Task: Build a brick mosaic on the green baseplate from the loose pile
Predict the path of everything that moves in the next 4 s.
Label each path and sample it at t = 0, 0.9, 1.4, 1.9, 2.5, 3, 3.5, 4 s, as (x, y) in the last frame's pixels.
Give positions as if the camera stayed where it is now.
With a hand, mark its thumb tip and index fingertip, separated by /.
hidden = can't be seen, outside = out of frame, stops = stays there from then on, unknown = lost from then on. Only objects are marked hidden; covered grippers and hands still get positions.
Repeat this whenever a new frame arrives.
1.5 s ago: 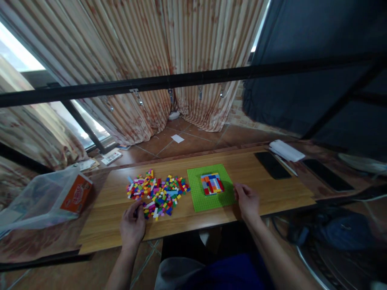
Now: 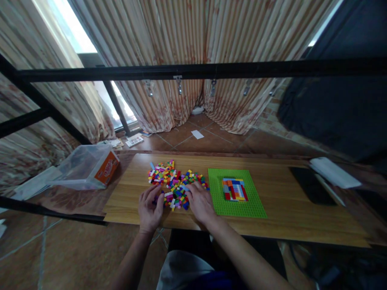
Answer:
long light blue brick: (186, 189) (189, 187) (255, 191) (246, 187) (244, 187) (244, 188) stops
left hand: (163, 195)/(163, 189) (168, 198)/(168, 197) stops
right hand: (187, 192)/(183, 190) (195, 191)/(188, 187) (259, 193)/(254, 193) (248, 189)/(246, 189) (246, 189)/(245, 190) (244, 190)/(245, 190) (268, 197)/(265, 198) (205, 213)/(199, 211)

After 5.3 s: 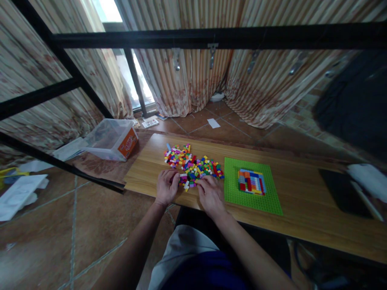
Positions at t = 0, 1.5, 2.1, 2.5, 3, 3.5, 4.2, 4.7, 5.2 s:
small yellow-green brick: hidden hidden hidden (203, 181) (211, 191) (216, 181) (208, 162) (211, 165) (248, 198)
left hand: (179, 175)/(180, 176) (179, 175)/(180, 175) (179, 174)/(181, 175) (179, 174)/(180, 175) (178, 174)/(180, 175) (179, 175)/(179, 174) (179, 174)/(177, 167) (183, 178)/(180, 168) (184, 177)/(181, 171)
right hand: (198, 185)/(195, 185) (201, 185)/(197, 184) (197, 176)/(194, 175) (202, 182)/(198, 182) (214, 194)/(208, 189) (218, 184)/(214, 179) (208, 163)/(206, 160) (211, 168)/(210, 165) (249, 201)/(246, 197)

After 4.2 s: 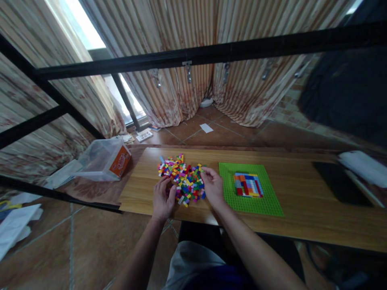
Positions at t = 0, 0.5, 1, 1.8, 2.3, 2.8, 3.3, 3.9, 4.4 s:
green baseplate with brick mosaic: (249, 188) (249, 188) (249, 188) (249, 188) (249, 188) (249, 188) (247, 186) (257, 185) (252, 188)
small yellow-green brick: (201, 171) (204, 174) (246, 203) (258, 193) (261, 193) (260, 192) hidden hidden hidden
right hand: (202, 173)/(200, 169) (205, 177)/(204, 174) (248, 207)/(245, 202) (264, 196)/(259, 193) (265, 193)/(262, 191) (263, 192)/(260, 190) (251, 189)/(261, 181) (260, 185)/(261, 167) (261, 190)/(244, 171)

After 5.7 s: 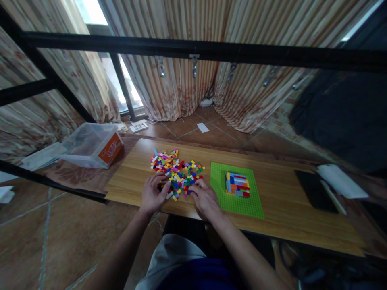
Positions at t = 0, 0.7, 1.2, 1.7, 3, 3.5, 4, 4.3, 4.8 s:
small dark blue brick: (189, 190) (212, 191) (245, 194) (241, 189) (265, 194) (253, 191) (252, 195) (252, 196) (246, 193)
right hand: (192, 192)/(187, 193) (213, 194)/(210, 189) (249, 197)/(247, 194) (243, 190)/(242, 190) (267, 196)/(267, 194) (262, 193)/(259, 190) (255, 195)/(252, 194) (256, 199)/(252, 195) (253, 195)/(251, 193)

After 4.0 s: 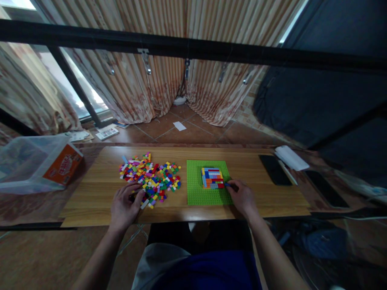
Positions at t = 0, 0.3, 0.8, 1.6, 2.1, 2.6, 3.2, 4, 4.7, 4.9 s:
small dark blue brick: (227, 185) (227, 186) (221, 185) (219, 184) (217, 183) (221, 183) stops
left hand: (144, 192)/(141, 189) (144, 191)/(142, 189) (143, 191)/(142, 188) (143, 192)/(142, 189) (143, 191)/(142, 188) (141, 191)/(140, 188) (142, 199)/(142, 193) (149, 203)/(148, 198) (168, 193)/(167, 186) (171, 193)/(170, 189)
right hand: (229, 186)/(227, 184) (230, 189)/(226, 185) (226, 186)/(225, 184) (221, 183)/(222, 184) (218, 182)/(221, 183) (244, 180)/(242, 180) (242, 171)/(242, 167) stops

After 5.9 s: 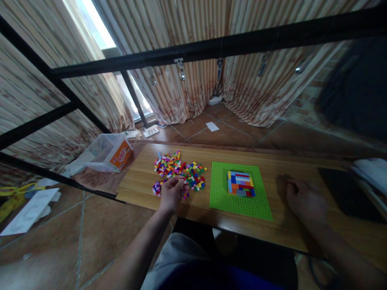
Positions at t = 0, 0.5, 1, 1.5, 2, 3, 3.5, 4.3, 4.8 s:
small pale pink brick: (184, 182) (185, 178) (185, 178) (206, 183) (248, 184) (249, 188) hidden hidden hidden
left hand: (187, 179)/(184, 179) (188, 177)/(187, 175) (187, 179)/(186, 174) (210, 185)/(211, 185) (246, 187)/(253, 188) (250, 189)/(253, 192) (248, 193)/(252, 191) (206, 210)/(211, 207) (183, 201)/(184, 198)

